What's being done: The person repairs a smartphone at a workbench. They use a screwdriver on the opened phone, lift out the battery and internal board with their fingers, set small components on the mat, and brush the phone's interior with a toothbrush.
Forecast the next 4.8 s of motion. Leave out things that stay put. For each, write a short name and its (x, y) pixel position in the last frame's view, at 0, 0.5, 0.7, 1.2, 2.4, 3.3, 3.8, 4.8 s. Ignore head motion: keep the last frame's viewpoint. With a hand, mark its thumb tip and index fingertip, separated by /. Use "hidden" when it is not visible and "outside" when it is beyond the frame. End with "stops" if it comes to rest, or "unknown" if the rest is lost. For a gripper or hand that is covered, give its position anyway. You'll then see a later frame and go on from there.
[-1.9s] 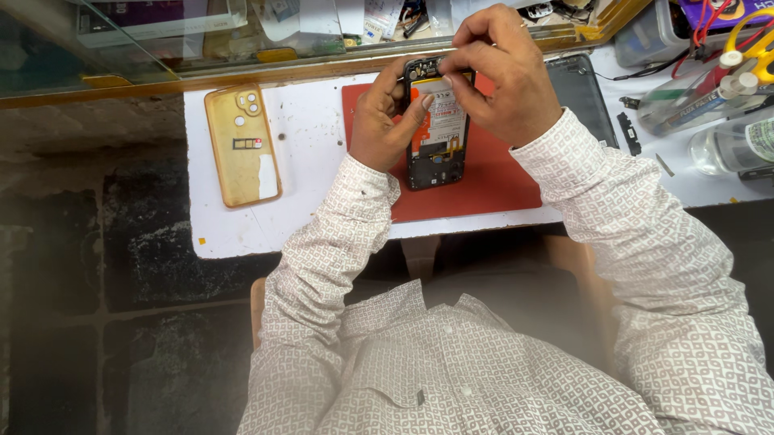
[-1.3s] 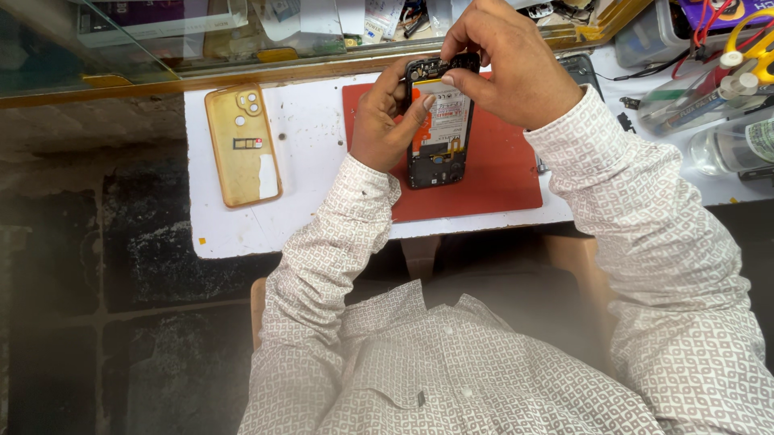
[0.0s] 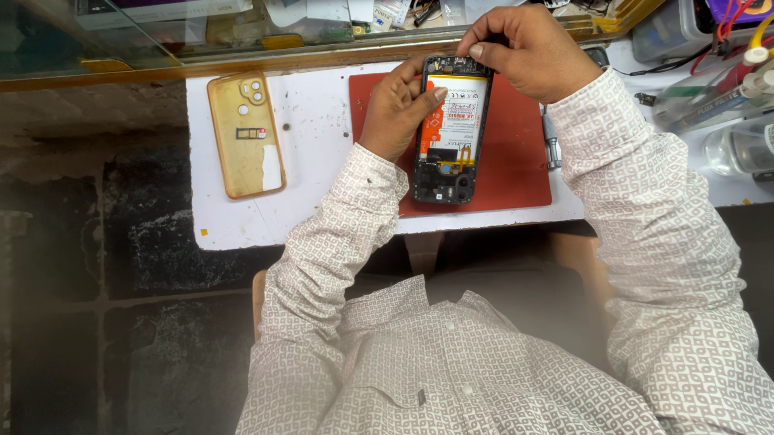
opened smartphone with exposed battery: (452, 130) (450, 132) (450, 130) (447, 129) (431, 125) (447, 125) (456, 125) (451, 121)
small black circuit board: (453, 64) (454, 66) (454, 64) (453, 64) (432, 69) (448, 65) (458, 63) (454, 60)
thin metal pry blade: hidden hidden hidden hidden (682, 168) (673, 221) (547, 81) (503, 62)
left hand: (443, 90)/(443, 59) (441, 92)/(441, 59) (440, 89)/(439, 59) (438, 89)/(436, 58) (421, 97)/(414, 65) (436, 97)/(428, 57) (447, 94)/(441, 59) (441, 91)/(437, 55)
right hand: (474, 51)/(464, 52) (472, 51)/(462, 54) (477, 46)/(462, 52) (479, 43)/(459, 49) (648, 187)/(655, 171) (668, 217)/(670, 216) (531, 89)/(533, 83) (503, 63)/(501, 61)

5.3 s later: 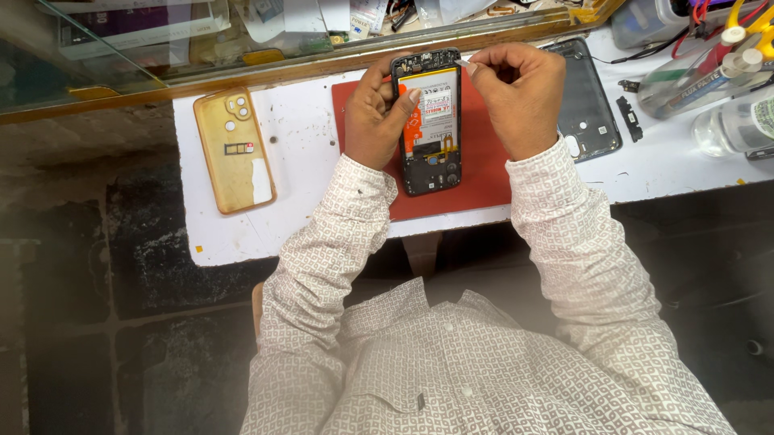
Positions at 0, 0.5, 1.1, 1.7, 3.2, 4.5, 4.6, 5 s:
opened smartphone with exposed battery: (429, 122) (427, 123) (429, 123) (429, 124) (428, 140) (441, 138) stops
small black circuit board: (426, 60) (424, 61) (427, 62) (430, 51) (490, 149) (445, 88) stops
left hand: (416, 91)/(409, 57) (416, 92)/(407, 56) (417, 91)/(409, 57) (417, 91)/(407, 55) (415, 106)/(395, 86) (422, 82)/(420, 75) stops
right hand: (475, 62)/(473, 62) (470, 65)/(467, 63) (466, 66)/(464, 62) (456, 47)/(455, 50) (518, 154)/(527, 153) (478, 85)/(472, 72) (474, 87)/(469, 71) (467, 96)/(469, 75)

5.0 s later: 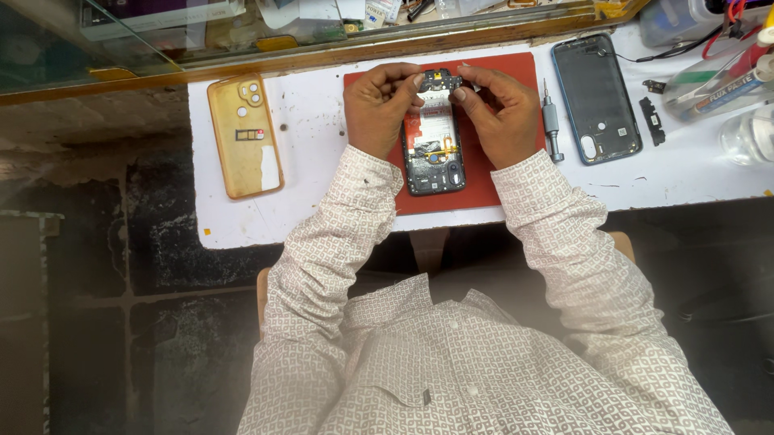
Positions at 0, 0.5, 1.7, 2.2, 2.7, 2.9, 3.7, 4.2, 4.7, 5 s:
left hand: (420, 77)/(418, 69) (418, 80)/(427, 77) (421, 87)/(428, 77) (421, 88)/(431, 78) (427, 90)/(430, 76) (427, 91)/(430, 77) (423, 90)/(427, 80) (426, 88)/(425, 88) (423, 88)/(425, 80) (424, 91)/(425, 77)
right hand: (459, 92)/(462, 70) (467, 85)/(463, 92) (474, 84)/(469, 93) (474, 86)/(471, 91) (474, 86)/(469, 96) (473, 87)/(468, 96) (471, 88)/(468, 97) (466, 92)/(464, 96) (465, 97)/(463, 93) (463, 101)/(465, 89)

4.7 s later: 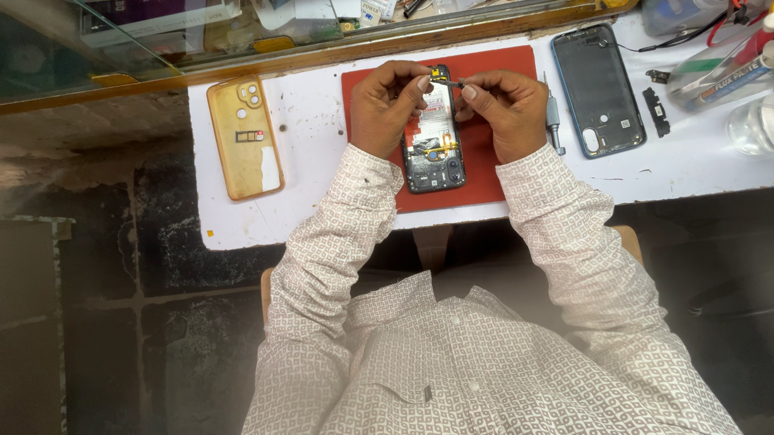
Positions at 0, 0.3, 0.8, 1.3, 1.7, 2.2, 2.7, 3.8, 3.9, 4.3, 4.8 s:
opened smartphone with exposed battery: (432, 129) (432, 129) (432, 129) (432, 129) (432, 129) (432, 129) (432, 129) (432, 129) (432, 129) (432, 129) (444, 141)
small black circuit board: (445, 82) (447, 83) (444, 78) (444, 78) (444, 78) (446, 81) (446, 82) (324, 105) (329, 107) (317, 110) (317, 110)
thin metal pry blade: hidden hidden hidden hidden hidden hidden hidden hidden hidden (531, 65) (560, 84)
left hand: (425, 80)/(426, 72) (426, 83)/(426, 69) (424, 83)/(425, 63) (426, 85)/(425, 62) (426, 89)/(425, 63) (424, 81)/(423, 71) (421, 75)/(423, 71) (310, 77)/(304, 80) (330, 90)/(319, 87) (475, 182)/(392, 130) (439, 195)/(420, 129)
right hand: (467, 89)/(465, 85) (465, 93)/(467, 81) (464, 91)/(467, 75) (466, 90)/(469, 74) (466, 90)/(468, 75) (468, 85)/(465, 84) (468, 84)/(464, 86) (503, 76)/(494, 70) (503, 76)/(495, 70) (509, 84)/(512, 77) (540, 111)/(545, 90)

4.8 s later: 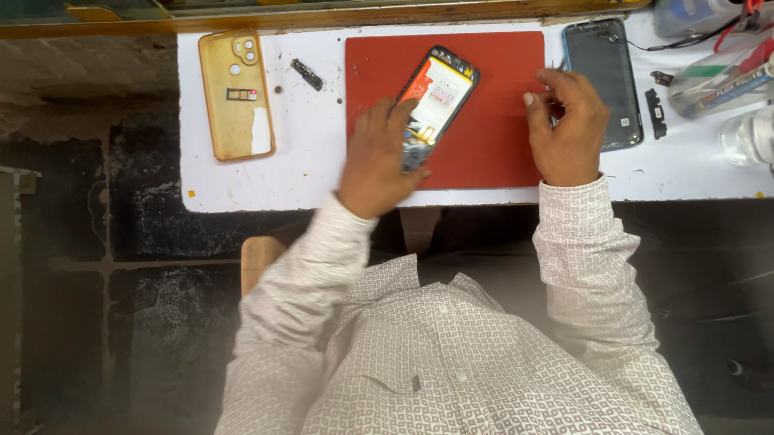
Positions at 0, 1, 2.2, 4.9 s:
opened smartphone with exposed battery: (433, 106) (419, 99) (437, 102) (409, 126)
thin metal pry blade: (554, 66) (521, 63) stops
left hand: (424, 174)/(410, 103) (423, 149)/(417, 77) (441, 151)/(432, 87) (406, 156)/(385, 101)
right hand: (532, 96)/(539, 74) (496, 123)/(501, 100) (451, 133)/(470, 86) unknown

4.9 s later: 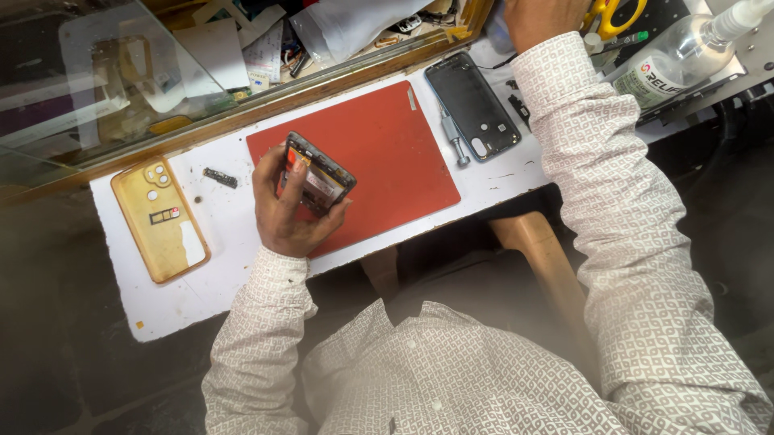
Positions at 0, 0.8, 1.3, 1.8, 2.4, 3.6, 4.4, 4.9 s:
opened smartphone with exposed battery: (314, 179) (315, 177) (321, 181) (325, 168) (324, 168) (326, 160) (329, 160) (333, 180)
white and purple toothbrush: hidden hidden (562, 96) (431, 213) (373, 202) (399, 184) (429, 180) (441, 181)
left hand: (345, 202)/(304, 163) (347, 199)/(305, 159) (350, 204)/(308, 166) (355, 199)/(315, 154) (355, 199)/(315, 157) (350, 184)/(327, 144) (351, 182)/(334, 141) (356, 208)/(352, 155)

